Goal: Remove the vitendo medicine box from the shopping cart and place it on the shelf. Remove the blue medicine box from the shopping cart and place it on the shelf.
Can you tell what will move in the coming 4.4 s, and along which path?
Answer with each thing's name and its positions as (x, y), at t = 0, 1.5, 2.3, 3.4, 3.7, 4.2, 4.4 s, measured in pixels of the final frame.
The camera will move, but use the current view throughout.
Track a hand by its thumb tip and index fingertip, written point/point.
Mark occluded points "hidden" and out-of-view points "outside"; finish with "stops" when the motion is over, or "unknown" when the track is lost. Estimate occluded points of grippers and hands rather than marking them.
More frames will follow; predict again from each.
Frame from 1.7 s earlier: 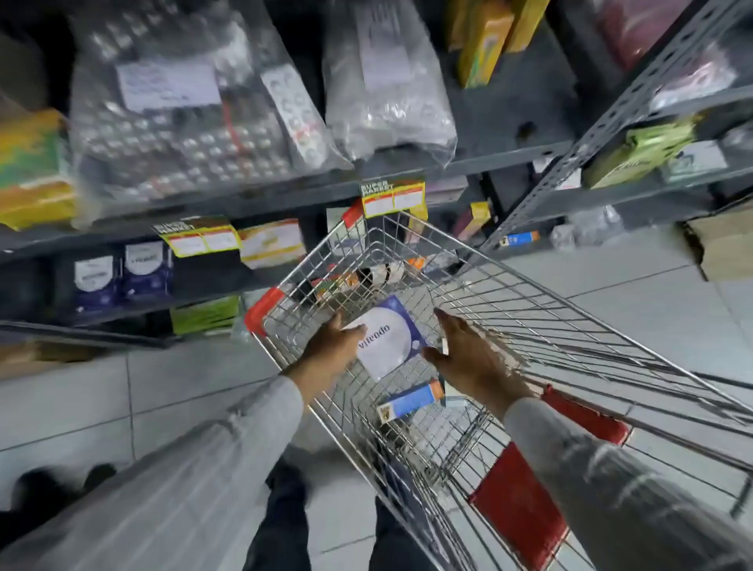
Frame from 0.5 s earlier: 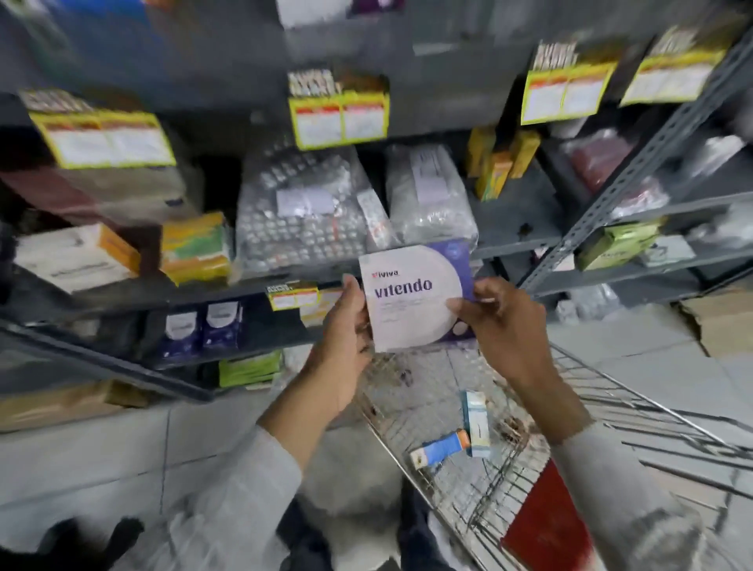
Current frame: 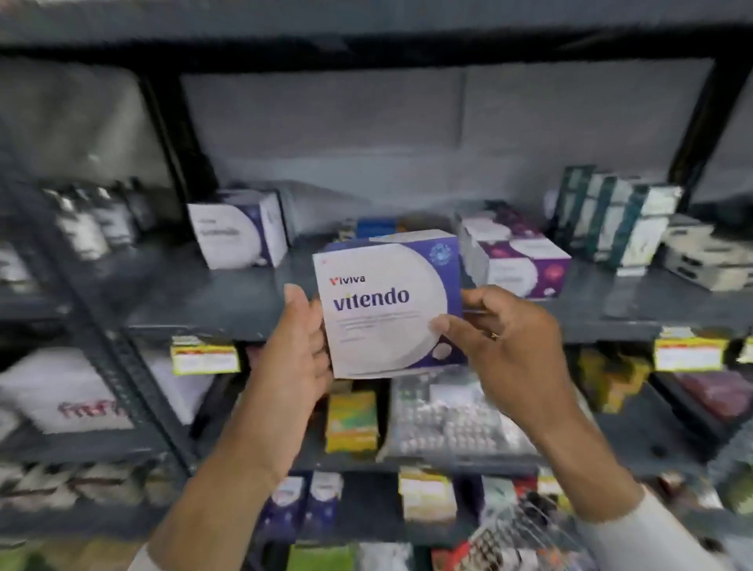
white and indigo Vitendo medicine box: (389, 306) hidden hidden hidden (224, 262) stops
blue and orange Vivalyn medicine box: outside outside outside (595, 544) (514, 374) (368, 287) (364, 286)
left hand: (298, 291)/(357, 290) (418, 413)/(425, 402) outside (537, 506)/(511, 457) (402, 348)/(387, 311) (321, 305)/(309, 293) (321, 304)/(310, 289)
right hand: (440, 319)/(446, 303) (524, 424)/(515, 409) outside outside/(628, 535) (550, 387)/(540, 357) (387, 289)/(380, 270) (381, 289)/(375, 270)

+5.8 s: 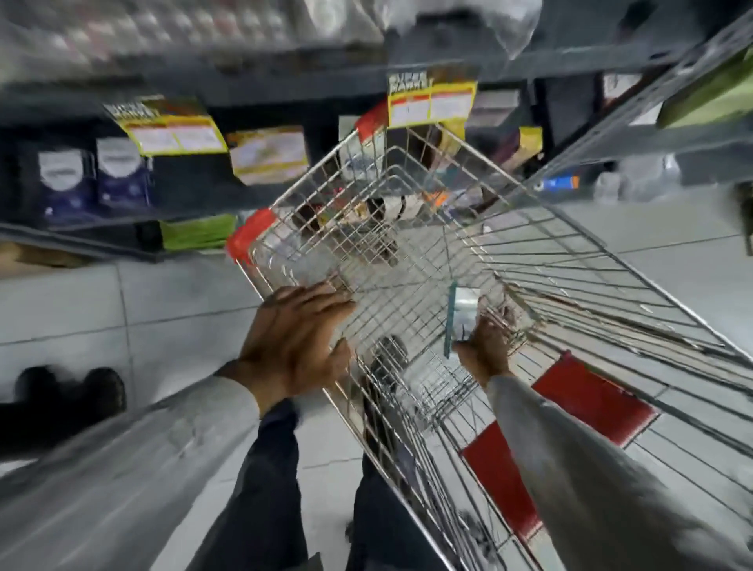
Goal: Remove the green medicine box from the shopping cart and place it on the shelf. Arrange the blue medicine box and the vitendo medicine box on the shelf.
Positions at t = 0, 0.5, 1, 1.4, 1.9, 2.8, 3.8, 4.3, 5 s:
teal green and white medicine box: (462, 318) (455, 306) (507, 224) hidden hidden hidden hidden hidden hidden
left hand: (344, 346)/(350, 308) (342, 343)/(351, 309) (324, 250)/(347, 178) unknown
right hand: (450, 347)/(467, 336) (446, 335)/(463, 317) (446, 300)/(527, 249) unknown

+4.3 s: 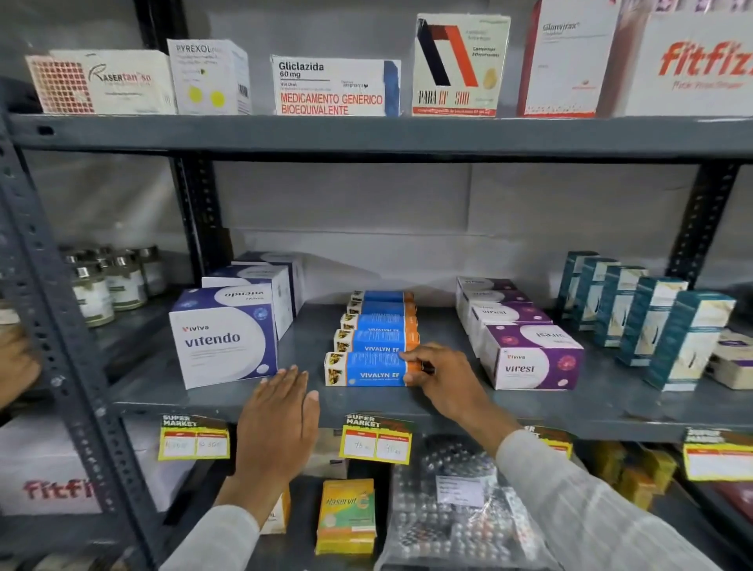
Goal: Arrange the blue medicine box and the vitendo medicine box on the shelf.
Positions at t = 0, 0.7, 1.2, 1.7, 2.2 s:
white and indigo Vitendo medicine box: (224, 336) (224, 336) (224, 336) (243, 335) (240, 333)
blue and orange Vivalyn medicine box: (372, 370) (374, 368) (387, 368) stops
left hand: (313, 393)/(303, 379) (314, 393)/(303, 377) (155, 340)/(162, 328) (136, 320)/(193, 323) (139, 318)/(188, 318)
right hand: (406, 374)/(402, 356) (406, 376)/(405, 354) (268, 342)/(286, 316) (247, 357)/(241, 337) (240, 354)/(252, 328)

